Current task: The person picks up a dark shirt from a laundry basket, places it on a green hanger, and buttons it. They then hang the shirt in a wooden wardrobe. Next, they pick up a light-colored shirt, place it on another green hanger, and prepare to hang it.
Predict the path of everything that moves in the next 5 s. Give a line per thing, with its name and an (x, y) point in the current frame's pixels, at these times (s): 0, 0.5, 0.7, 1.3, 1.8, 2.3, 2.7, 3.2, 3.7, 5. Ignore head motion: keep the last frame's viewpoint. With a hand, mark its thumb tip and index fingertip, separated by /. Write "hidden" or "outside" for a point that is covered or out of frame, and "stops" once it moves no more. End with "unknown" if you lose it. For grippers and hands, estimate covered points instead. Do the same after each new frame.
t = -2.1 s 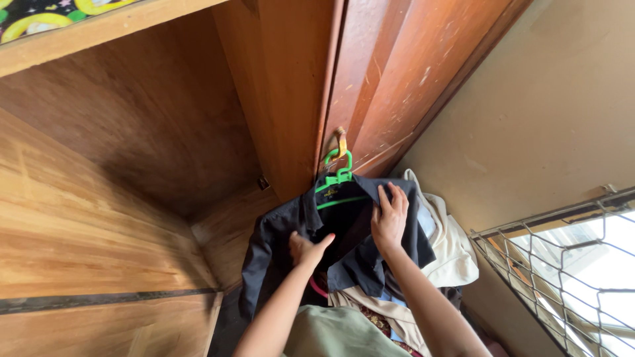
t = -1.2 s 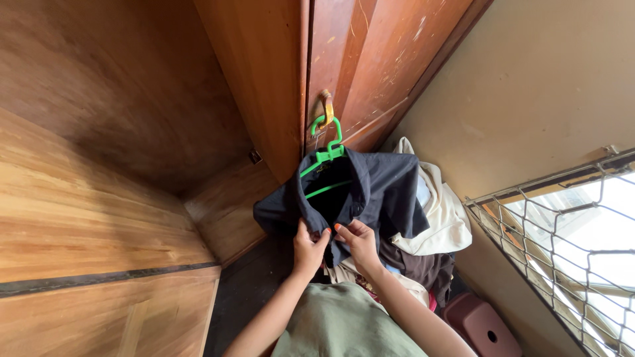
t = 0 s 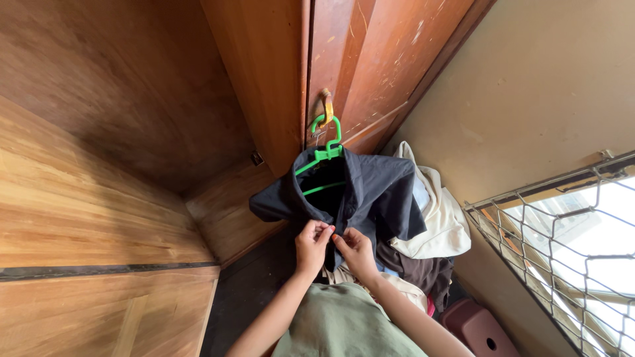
left hand: (331, 228)/(328, 227) (331, 232)/(332, 226) (332, 232)/(333, 228) (333, 234)/(332, 230) (335, 233)/(331, 231) (332, 233)/(327, 234) (332, 233)/(323, 231) (329, 234)/(316, 220) (331, 248)/(328, 241) (326, 242)/(321, 238)
right hand: (336, 237)/(342, 244) (338, 236)/(340, 242) (342, 237)/(338, 237) (341, 237)/(340, 238) (337, 239)/(341, 237) (338, 238)/(339, 240) (336, 240)/(339, 237) (337, 241)/(336, 240) (337, 246)/(336, 248) (345, 262)/(344, 260)

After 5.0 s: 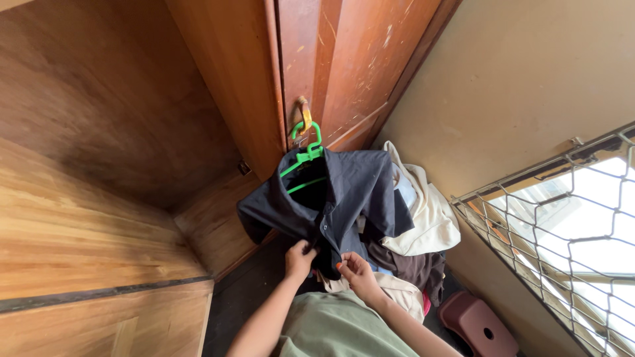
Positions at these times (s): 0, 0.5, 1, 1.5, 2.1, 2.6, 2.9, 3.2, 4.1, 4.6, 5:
left hand: (317, 247)/(312, 243) (327, 261)/(324, 259) (323, 257)/(320, 255) (326, 259)/(322, 258) (329, 258)/(322, 259) (324, 256)/(313, 248) (326, 255)/(318, 248) (327, 249)/(318, 240) (326, 272)/(320, 262) (325, 265)/(318, 263) (311, 265)/(306, 262)
right hand: (337, 265)/(336, 263) (330, 259)/(333, 263) (332, 259)/(332, 263) (334, 262)/(332, 262) (330, 263)/(335, 262) (327, 265)/(333, 263) (333, 260)/(332, 261) (332, 260)/(332, 257) (346, 244)/(345, 242) (347, 258)/(349, 247) (382, 260)/(385, 249)

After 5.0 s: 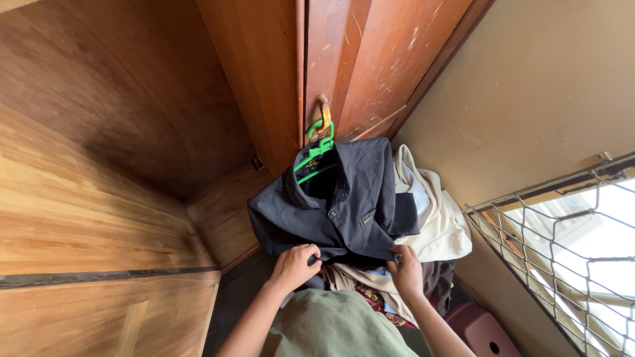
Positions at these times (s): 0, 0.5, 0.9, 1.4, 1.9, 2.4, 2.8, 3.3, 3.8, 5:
left hand: (319, 261)/(314, 257) (335, 262)/(331, 259) (340, 261)/(339, 258) (339, 258)/(337, 255) (339, 261)/(339, 256) (338, 262)/(338, 257) (337, 258)/(335, 252) (336, 254)/(328, 246) (348, 241)/(340, 232) (305, 256)/(314, 251)
right hand: (390, 261)/(393, 250) (356, 268)/(356, 266) (347, 261)/(346, 263) (348, 261)/(345, 263) (346, 265)/(347, 266) (343, 267)/(347, 269) (343, 265)/(347, 259) (345, 259)/(345, 258) (351, 245)/(354, 247) (383, 252)/(382, 244)

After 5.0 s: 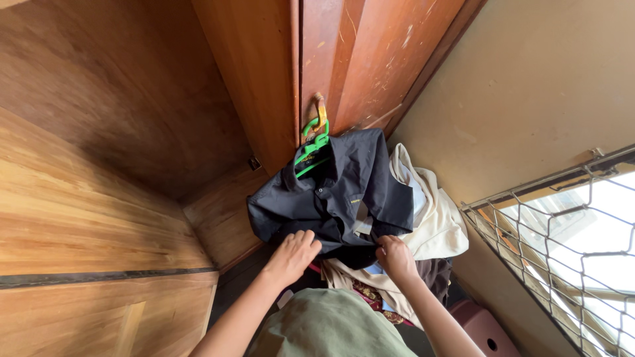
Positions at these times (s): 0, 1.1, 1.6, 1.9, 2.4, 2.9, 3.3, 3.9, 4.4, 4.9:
left hand: (301, 254)/(310, 249) (335, 268)/(333, 262) (338, 266)/(336, 263) (336, 263)/(334, 260) (338, 259)/(336, 256) (336, 263)/(338, 260) (336, 262)/(333, 256) (330, 260)/(321, 250) (337, 267)/(332, 257) (320, 248)/(319, 242)
right hand: (379, 249)/(378, 241) (340, 266)/(340, 264) (347, 266)/(343, 267) (348, 266)/(345, 268) (347, 261)/(343, 262) (345, 267)/(344, 269) (340, 268)/(344, 265) (337, 268)/(340, 264) (356, 242)/(354, 244) (357, 248)/(357, 235)

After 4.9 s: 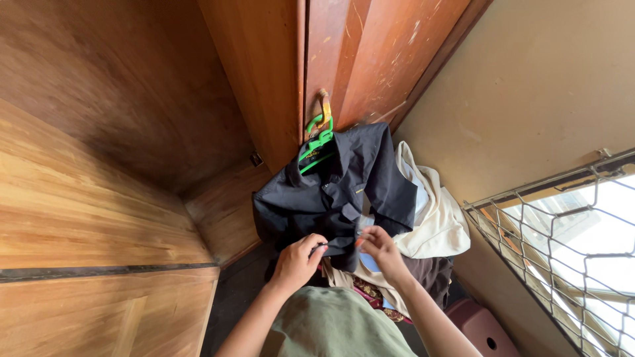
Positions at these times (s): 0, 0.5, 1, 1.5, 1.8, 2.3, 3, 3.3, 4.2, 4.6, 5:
left hand: (325, 246)/(324, 240) (338, 253)/(336, 248) (330, 250)/(327, 247) (324, 245)/(322, 243) (327, 246)/(324, 244) (339, 258)/(336, 256) (330, 253)/(327, 251) (344, 267)/(340, 263) (349, 272)/(347, 271) (345, 271)/(342, 269) (344, 268)/(342, 265)
right hand: (361, 247)/(361, 234) (346, 238)/(352, 232) (365, 250)/(362, 241) (373, 239)/(378, 245) (379, 237)/(385, 228) (397, 252)/(390, 247) (398, 246)/(396, 247) (365, 264)/(362, 271) (354, 265)/(353, 270) (353, 265)/(352, 268) (349, 269)/(353, 270)

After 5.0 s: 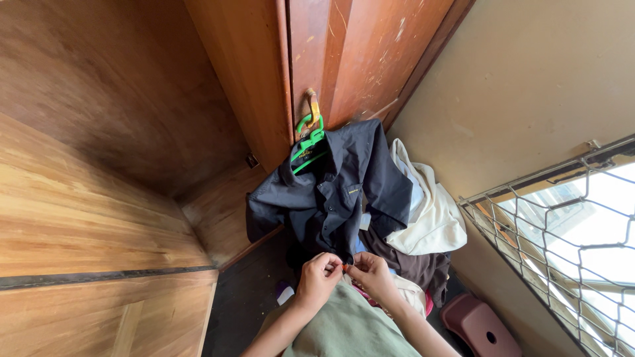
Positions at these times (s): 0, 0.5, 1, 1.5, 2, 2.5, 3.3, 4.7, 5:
left hand: (340, 266)/(338, 263) (341, 264)/(340, 261) (345, 267)/(346, 259) (345, 267)/(343, 261) (345, 266)/(344, 262) (341, 267)/(343, 262) (341, 258)/(341, 257) (308, 218)/(290, 196) (279, 184)/(268, 167)
right hand: (346, 267)/(349, 268) (351, 267)/(348, 269) (353, 261)/(349, 264) (356, 263)/(351, 264) (357, 263)/(352, 267) (348, 271)/(350, 272) (347, 268)/(347, 263) (353, 256)/(352, 249) (355, 266)/(355, 258)

